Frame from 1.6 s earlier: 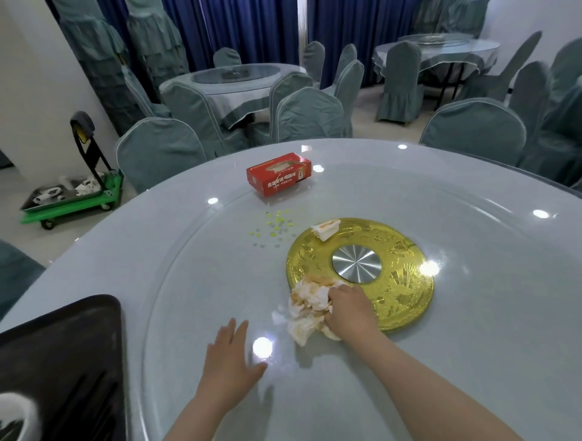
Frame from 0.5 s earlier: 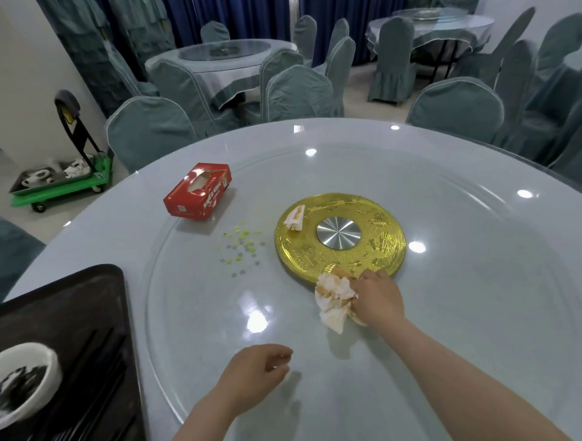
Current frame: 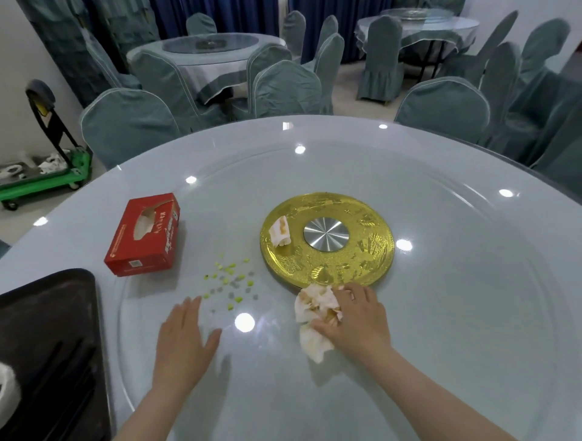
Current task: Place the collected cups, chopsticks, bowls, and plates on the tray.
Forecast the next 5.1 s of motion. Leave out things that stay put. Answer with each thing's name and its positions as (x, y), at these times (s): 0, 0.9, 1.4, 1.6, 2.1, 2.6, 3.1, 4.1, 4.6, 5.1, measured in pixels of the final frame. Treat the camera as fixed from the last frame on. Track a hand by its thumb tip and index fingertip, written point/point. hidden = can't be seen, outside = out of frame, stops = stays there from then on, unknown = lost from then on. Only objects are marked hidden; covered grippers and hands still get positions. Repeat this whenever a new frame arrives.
crumpled stained paper towels: (316, 318) (267, 258) (298, 267) (282, 265) (26, 374) outside outside outside stops
small folded stained napkin: (279, 231) (270, 240) hidden hidden hidden hidden hidden hidden hidden hidden
left hand: (215, 328)/(195, 297) (238, 343)/(211, 309) (241, 356)/(219, 327) (222, 369)/(200, 325) outside outside outside outside (78, 354)/(94, 320) (79, 338)/(98, 304)
right hand: (314, 319)/(333, 294) (274, 260)/(277, 256) (298, 279)/(302, 286) (272, 282)/(288, 299) outside outside outside (146, 352)/(143, 339) (241, 332)/(274, 298) (229, 313)/(256, 277)

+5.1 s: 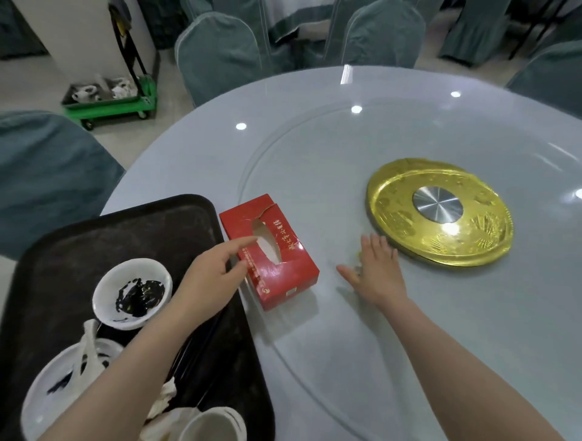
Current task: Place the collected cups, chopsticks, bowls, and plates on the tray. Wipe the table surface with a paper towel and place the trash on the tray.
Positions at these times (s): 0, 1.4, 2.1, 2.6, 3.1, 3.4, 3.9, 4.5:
crumpled stained paper towels: (164, 414) (164, 414) (164, 414) outside outside outside outside outside
green vegetable scraps: hidden (427, 323) (130, 388) (184, 391) (180, 388) (191, 378) (206, 364) (206, 364)
left hand: (244, 259)/(257, 232) (292, 320)/(316, 303) outside outside outside/(31, 427) outside/(44, 408) outside/(44, 385) (341, 384)/(328, 320)
right hand: (341, 263)/(366, 234) (404, 294)/(425, 339) (51, 384)/outside (120, 388)/(136, 417) (120, 385)/(132, 435) (132, 357)/(158, 378) (160, 350)/(168, 376) (414, 362)/(411, 375)

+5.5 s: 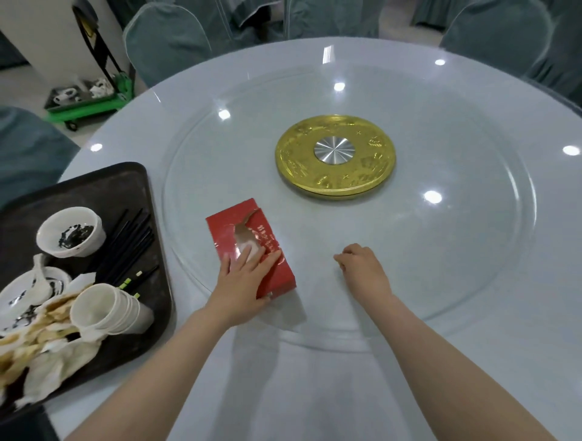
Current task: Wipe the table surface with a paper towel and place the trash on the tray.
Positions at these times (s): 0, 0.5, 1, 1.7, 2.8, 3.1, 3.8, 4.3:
crumpled stained paper towels: (45, 344) (45, 344) (45, 344) (45, 344) (55, 351) (22, 349) outside outside
red tissue box: (251, 248) (269, 240) stops
green vegetable scraps: (130, 283) (130, 283) (130, 283) (130, 283) (131, 291) (113, 289) outside outside
dark tray with dishes: (77, 273) (77, 273) (77, 273) (77, 273) (81, 286) (65, 287) outside outside
left hand: (270, 288)/(275, 244) (239, 288)/(234, 253) (27, 313)/(21, 285) outside outside outside outside unknown
right hand: (349, 265)/(340, 260) (333, 281)/(329, 274) (169, 297)/(167, 296) (110, 258)/(117, 272) (159, 305)/(176, 299) (151, 293)/(159, 272) (68, 303)/(66, 267) outside

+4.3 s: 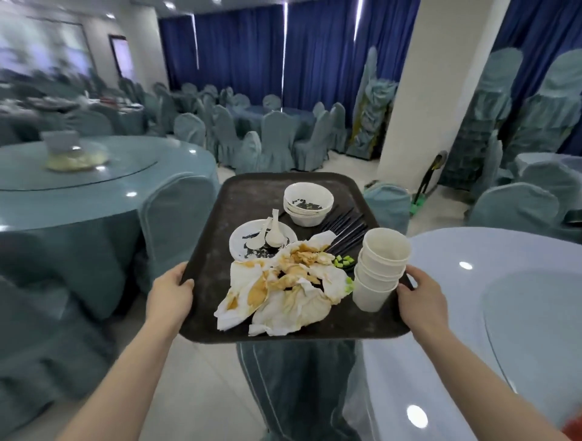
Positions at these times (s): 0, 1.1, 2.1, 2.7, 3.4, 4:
crumpled stained paper towels: (284, 286) outside hidden hidden hidden hidden
green vegetable scraps: (344, 263) outside hidden hidden hidden hidden
dark tray with dishes: (291, 252) outside hidden hidden hidden hidden
right hand: (404, 283)/(401, 263) outside outside unknown

